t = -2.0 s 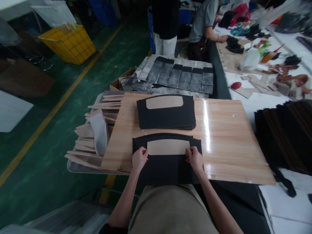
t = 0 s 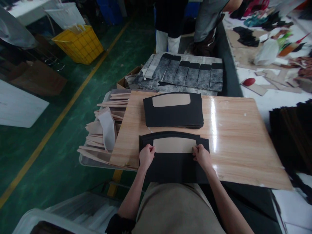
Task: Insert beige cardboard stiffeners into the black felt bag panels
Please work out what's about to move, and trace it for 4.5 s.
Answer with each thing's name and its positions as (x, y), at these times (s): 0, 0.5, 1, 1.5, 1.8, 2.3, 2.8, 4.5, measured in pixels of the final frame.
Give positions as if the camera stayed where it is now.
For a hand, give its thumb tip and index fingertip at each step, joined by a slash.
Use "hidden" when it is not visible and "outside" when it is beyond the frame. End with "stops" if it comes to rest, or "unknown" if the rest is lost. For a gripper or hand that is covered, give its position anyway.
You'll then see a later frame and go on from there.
beige cardboard stiffener: (175, 145) (174, 145) (173, 146) (175, 146) (175, 145) (174, 121) (170, 100) hidden
black felt bag panel: (175, 161) (175, 161) (175, 161) (175, 160) (175, 161) (176, 138) (172, 112) hidden
stack of black felt panels: (175, 164) (175, 164) (175, 164) (175, 164) (175, 164) (175, 164) (174, 156) (255, 211)
left hand: (154, 147)/(153, 151) (154, 147)/(151, 147) (165, 150)/(167, 141) (143, 157)/(142, 154) (145, 158)/(145, 154) (141, 135)/(140, 132) (143, 143)/(141, 140) unknown
right hand: (194, 147)/(195, 149) (196, 147)/(199, 149) (179, 150)/(179, 140) (207, 159)/(209, 156) (209, 162)/(210, 157) (214, 135)/(216, 130) (211, 141)/(212, 139) outside

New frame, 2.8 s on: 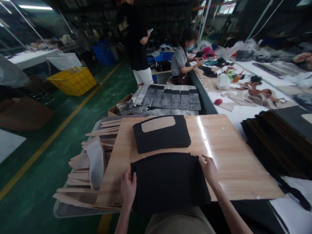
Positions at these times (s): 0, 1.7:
stack of black felt panels: (169, 181) (262, 233)
right hand: (200, 158)/(201, 155) outside

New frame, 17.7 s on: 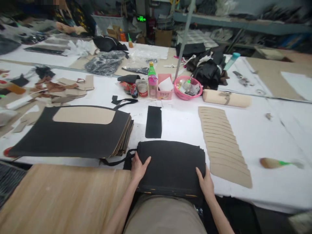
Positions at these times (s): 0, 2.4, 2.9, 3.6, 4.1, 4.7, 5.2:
stack of black felt panels: (170, 168) (176, 178) stops
beige cardboard stiffener: hidden (217, 162) (184, 164) (174, 162) (172, 160) stops
left hand: (149, 157)/(137, 152) (173, 183)/(175, 170) (157, 169)/(159, 168) (152, 163)/(149, 166) (150, 160)/(148, 164) stops
right hand: (199, 168)/(204, 164) (237, 180)/(239, 176) (204, 175)/(203, 172) (196, 168)/(197, 168) (195, 164)/(194, 166) stops

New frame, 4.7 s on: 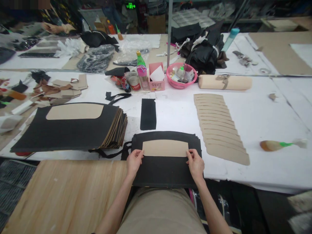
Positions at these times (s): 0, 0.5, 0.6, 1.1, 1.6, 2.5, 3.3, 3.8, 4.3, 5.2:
beige cardboard stiffener: (165, 148) (167, 148) (166, 148) (167, 148) (167, 148) (167, 148) (166, 147) (165, 147) (167, 148) (166, 105)
black felt bag panel: (166, 161) (166, 161) (166, 161) (166, 161) (166, 161) (166, 161) (166, 161) (166, 161) (168, 160) (166, 111)
left hand: (144, 149)/(142, 154) (144, 149)/(143, 153) (144, 149)/(142, 153) (144, 149)/(143, 153) (144, 149)/(143, 153) (145, 149)/(143, 154) (154, 151)/(157, 145) (148, 152)/(149, 143) (134, 156)/(133, 155) (143, 119)/(141, 117)
right hand: (188, 151)/(188, 153) (188, 150)/(188, 152) (188, 150)/(188, 152) (188, 150)/(188, 152) (188, 150)/(188, 152) (188, 150)/(189, 153) (168, 149)/(167, 142) (181, 151)/(181, 142) (197, 159)/(201, 154) (190, 115)/(192, 113)

